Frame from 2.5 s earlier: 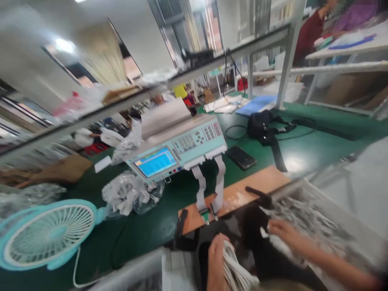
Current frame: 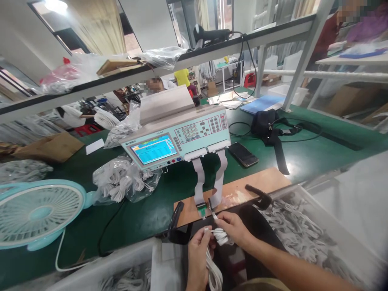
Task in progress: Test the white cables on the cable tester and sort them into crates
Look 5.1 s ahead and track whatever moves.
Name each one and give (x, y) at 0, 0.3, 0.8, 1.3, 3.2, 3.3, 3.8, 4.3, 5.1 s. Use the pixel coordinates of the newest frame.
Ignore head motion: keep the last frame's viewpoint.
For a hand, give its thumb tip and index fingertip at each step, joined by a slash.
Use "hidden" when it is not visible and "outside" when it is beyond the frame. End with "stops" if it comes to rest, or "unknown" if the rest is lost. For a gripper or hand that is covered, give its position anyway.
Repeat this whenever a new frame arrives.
coiled white cable: (221, 236) (219, 236) (218, 237) (216, 237) (254, 248) (268, 247) hidden hidden hidden
coiled white cable: hidden (201, 274) (207, 261) (212, 259) hidden (231, 280) (233, 253) (234, 242) (223, 261)
right hand: (215, 220)/(218, 226) (215, 220)/(218, 227) (211, 218)/(214, 224) (211, 218)/(213, 226) (248, 226)/(248, 235) (266, 218)/(266, 225) (239, 256)/(234, 255) (240, 249)/(234, 239) (224, 253)/(224, 259)

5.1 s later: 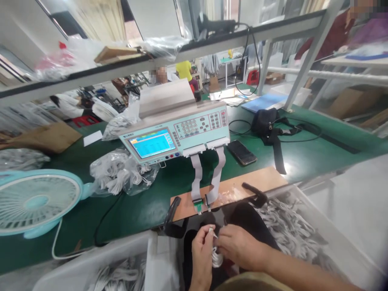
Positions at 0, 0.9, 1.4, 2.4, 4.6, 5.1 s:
coiled white cable: (216, 255) (214, 233) (213, 234) (208, 230) hidden (207, 229)
left hand: (213, 229)/(214, 227) (209, 221)/(209, 219) (207, 222)/(208, 233) (201, 218)/(204, 225) outside unknown
right hand: (217, 247)/(218, 253) (210, 216)/(213, 221) (210, 216)/(213, 222) (207, 214)/(211, 221) unknown

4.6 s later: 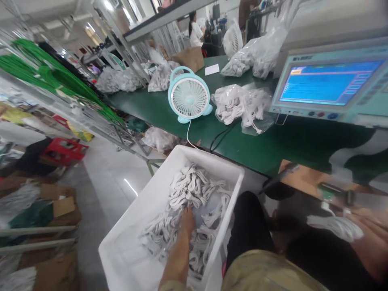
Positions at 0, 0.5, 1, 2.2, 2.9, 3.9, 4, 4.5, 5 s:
coiled white cable: hidden (333, 225) (344, 228) hidden hidden hidden hidden hidden hidden
coiled white cable: hidden hidden (287, 204) (379, 265) (345, 243) (353, 240) (351, 238) (349, 237) (347, 237)
coiled white cable: hidden hidden (290, 239) (345, 268) (316, 244) (313, 237) (315, 237) (321, 240) (326, 243)

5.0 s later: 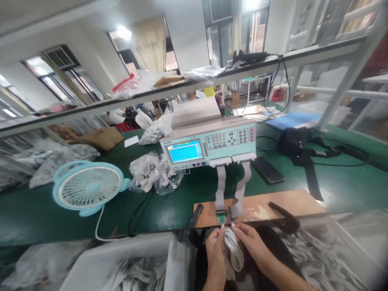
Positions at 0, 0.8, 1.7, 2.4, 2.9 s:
coiled white cable: (234, 249) (243, 256) hidden hidden hidden
coiled white cable: (229, 268) (241, 280) (242, 264) (238, 256) (238, 249)
left hand: (225, 228)/(226, 237) (235, 236)/(238, 241) (244, 265)/(243, 245) (237, 244)/(230, 243) (231, 233)/(228, 235)
right hand: (232, 227)/(233, 236) (239, 239)/(244, 247) (246, 257)/(247, 263) (237, 233)/(237, 237) (234, 230)/(236, 234)

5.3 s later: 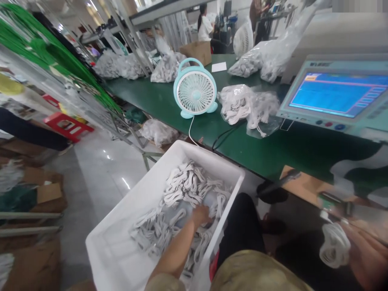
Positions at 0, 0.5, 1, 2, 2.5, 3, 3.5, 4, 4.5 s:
coiled white cable: hidden (332, 243) (350, 250) hidden hidden hidden hidden hidden hidden
coiled white cable: hidden hidden hidden outside outside outside (343, 286) (345, 252) (346, 247)
coiled white cable: hidden hidden hidden outside (328, 276) outside (336, 281) (325, 264) (307, 240)
left hand: (212, 218)/(208, 209) (206, 201)/(204, 201) unknown

